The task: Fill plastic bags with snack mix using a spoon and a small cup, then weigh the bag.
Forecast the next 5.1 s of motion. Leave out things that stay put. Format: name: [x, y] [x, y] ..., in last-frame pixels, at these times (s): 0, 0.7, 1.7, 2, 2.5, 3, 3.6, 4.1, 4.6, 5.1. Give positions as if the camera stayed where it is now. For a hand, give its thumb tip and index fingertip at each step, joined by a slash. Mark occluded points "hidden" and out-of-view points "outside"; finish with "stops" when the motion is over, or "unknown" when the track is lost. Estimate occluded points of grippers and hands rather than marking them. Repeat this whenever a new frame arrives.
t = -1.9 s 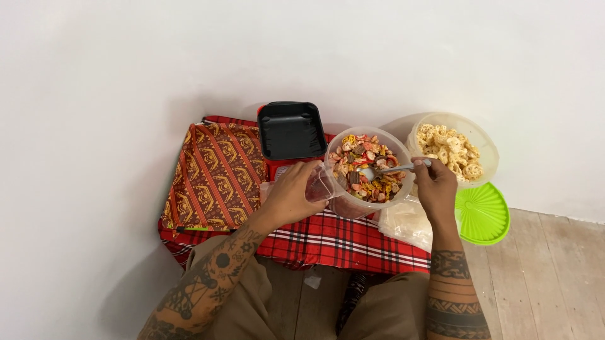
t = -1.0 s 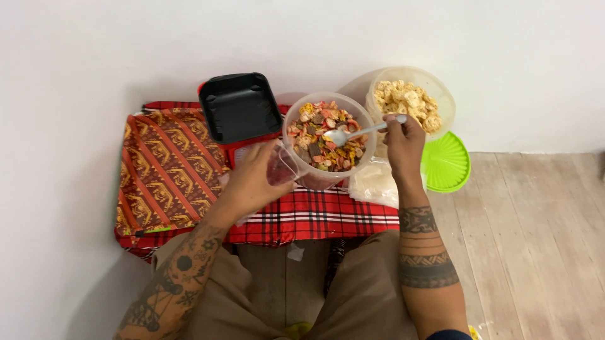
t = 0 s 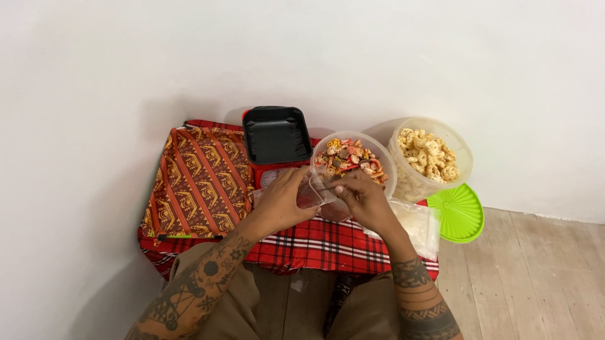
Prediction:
metal spoon: [328, 187] [326, 192] [392, 170] [375, 173] [373, 174] [374, 170] [367, 173] [371, 168] [376, 172] [374, 175]
right hand: [337, 189]/[329, 185] [333, 192]/[328, 189] [428, 158]/[421, 154] [402, 163]/[395, 161] [396, 167]/[391, 169] [401, 167]/[396, 162] [395, 168]/[389, 167] [402, 163]/[396, 161] [403, 160]/[398, 159] [403, 164]/[399, 164]

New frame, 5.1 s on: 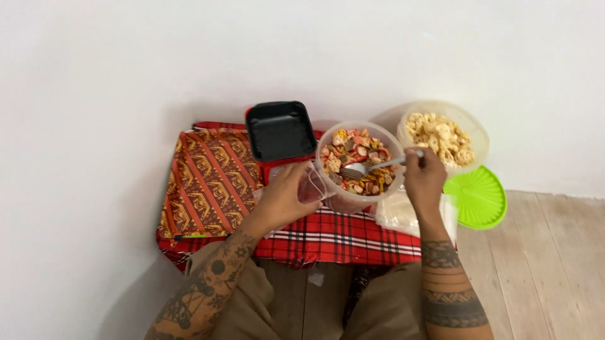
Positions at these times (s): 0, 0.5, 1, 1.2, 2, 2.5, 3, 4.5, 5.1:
metal spoon: [382, 164] [382, 162] [333, 179] [333, 178] [337, 176] [408, 160] [397, 169] [402, 172] [402, 172]
clear zip plastic bag: [309, 188] [314, 190] [312, 190] [312, 190] [312, 191] [313, 190] [312, 190] [292, 155] [319, 94]
left hand: [319, 209]/[311, 165] [323, 210]/[314, 166] [322, 209]/[315, 165] [322, 209]/[316, 165] [319, 210]/[315, 166] [320, 211]/[314, 166] [319, 211]/[313, 166] [300, 170]/[261, 130] [259, 133]/[259, 124]
right hand: [411, 151]/[408, 152] [417, 149]/[411, 147] [345, 175]/[343, 170] [352, 174]/[346, 170] [367, 166]/[364, 161] [441, 141]/[437, 138] [426, 158]/[426, 152] [311, 197]/[310, 193] [315, 125]/[316, 123]

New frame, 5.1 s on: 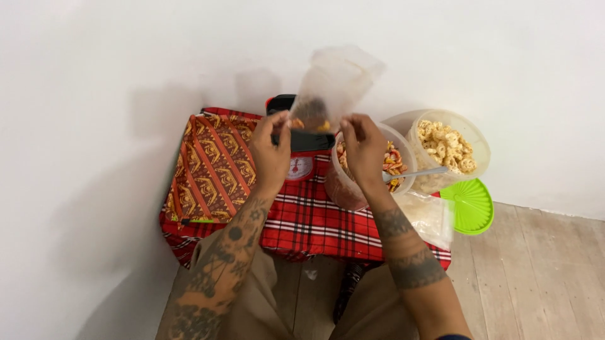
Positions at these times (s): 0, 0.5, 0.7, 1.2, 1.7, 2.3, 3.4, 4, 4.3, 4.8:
clear zip plastic bag: [331, 93] [307, 92] [304, 101] [300, 106] [300, 106] [300, 106] [300, 106] [301, 106] [300, 110] [318, 89]
left hand: [288, 123]/[289, 114] [279, 121]/[277, 113] [281, 131]/[278, 120] [318, 143]/[322, 141] [331, 170]/[330, 158] [331, 229]/[329, 214] [318, 224]/[311, 201] [310, 96]/[291, 88] [307, 104]/[296, 102] [315, 107]/[309, 84]
right hand: [343, 121]/[343, 119] [327, 120]/[329, 117] [328, 126]/[332, 115] [351, 149]/[346, 148] [427, 196]/[431, 169] [417, 301]/[421, 271] [371, 155]/[378, 133] [325, 104]/[330, 98] [320, 111]/[326, 105] [378, 113]/[382, 99]

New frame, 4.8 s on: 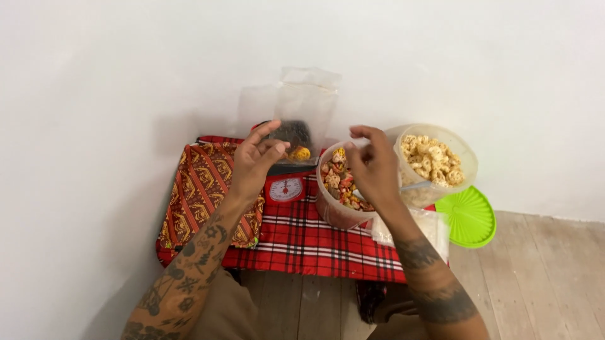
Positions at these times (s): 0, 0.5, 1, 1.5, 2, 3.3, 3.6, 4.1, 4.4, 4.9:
metal spoon: [405, 189] [405, 189] [405, 189] [405, 189] [405, 189] [377, 179] [387, 172] [385, 176] [387, 178] [386, 173]
clear zip plastic bag: [302, 117] [335, 163] [317, 172] [306, 174] [303, 181] [299, 180] [308, 183] [308, 184] [306, 185] [299, 185]
left hand: [283, 145]/[278, 121] [311, 165]/[314, 149] [325, 169]/[297, 139] [337, 191]/[292, 140] [331, 188]/[298, 149] [323, 183]/[299, 149] [333, 183]/[307, 150] [331, 181]/[307, 151] [329, 184]/[306, 152] [325, 183]/[304, 152]
right hand: [350, 145]/[353, 131] [373, 170]/[371, 167] [350, 172]/[351, 176] [327, 186]/[325, 184] [345, 179]/[340, 177] [403, 182]/[406, 179] [404, 159]/[409, 159] [404, 162]/[401, 160] [404, 166]/[400, 166] [406, 167]/[401, 165]

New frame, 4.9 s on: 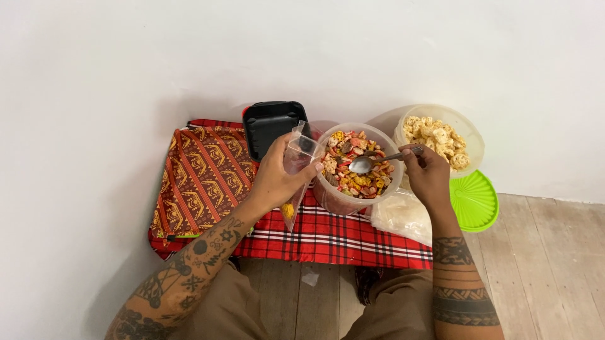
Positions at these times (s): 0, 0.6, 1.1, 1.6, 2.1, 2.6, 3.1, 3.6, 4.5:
metal spoon: [386, 159] [382, 163] [381, 164] [383, 157] [334, 180] [334, 178] [329, 184] [377, 150] [372, 163]
clear zip plastic bag: [296, 170] [299, 170] [305, 184] [295, 205] [300, 200] [301, 198] [304, 201] [296, 196] [297, 196]
left hand: [320, 170]/[297, 136] [322, 170]/[299, 136] [329, 185]/[312, 153] [327, 206]/[319, 175] [328, 211]/[317, 174] [327, 211]/[319, 168] [329, 215]/[324, 170] [322, 205]/[314, 164] [321, 206]/[314, 165]
right hand: [407, 151]/[402, 149] [401, 153]/[397, 156] [403, 155]/[396, 155] [413, 146]/[409, 148] [347, 175]/[346, 169] [350, 175]/[348, 170] [336, 182]/[334, 177] [426, 137]/[420, 138] [400, 152]/[395, 151]

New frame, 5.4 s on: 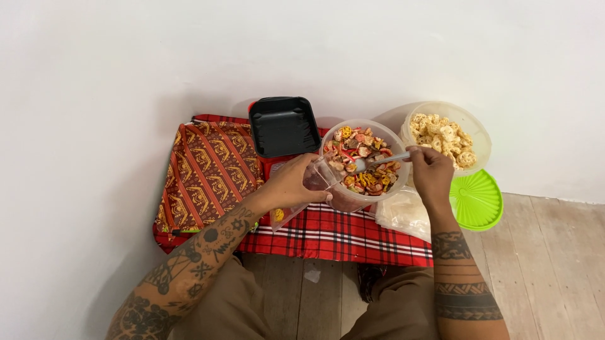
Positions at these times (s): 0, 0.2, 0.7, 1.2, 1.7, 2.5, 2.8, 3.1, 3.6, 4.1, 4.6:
metal spoon: [383, 161] [380, 162] [398, 157] [389, 152] [339, 169] [340, 170] [337, 170] [335, 178] [350, 165] [380, 155] [378, 158]
right hand: [413, 150]/[406, 149] [409, 153]/[402, 152] [439, 146]/[430, 143] [435, 138]/[423, 137] [354, 160]/[352, 155] [356, 160]/[353, 157] [354, 161]/[352, 157] [351, 168]/[348, 164] [382, 147]/[380, 149] [409, 146]/[409, 146] [402, 148]/[399, 148]

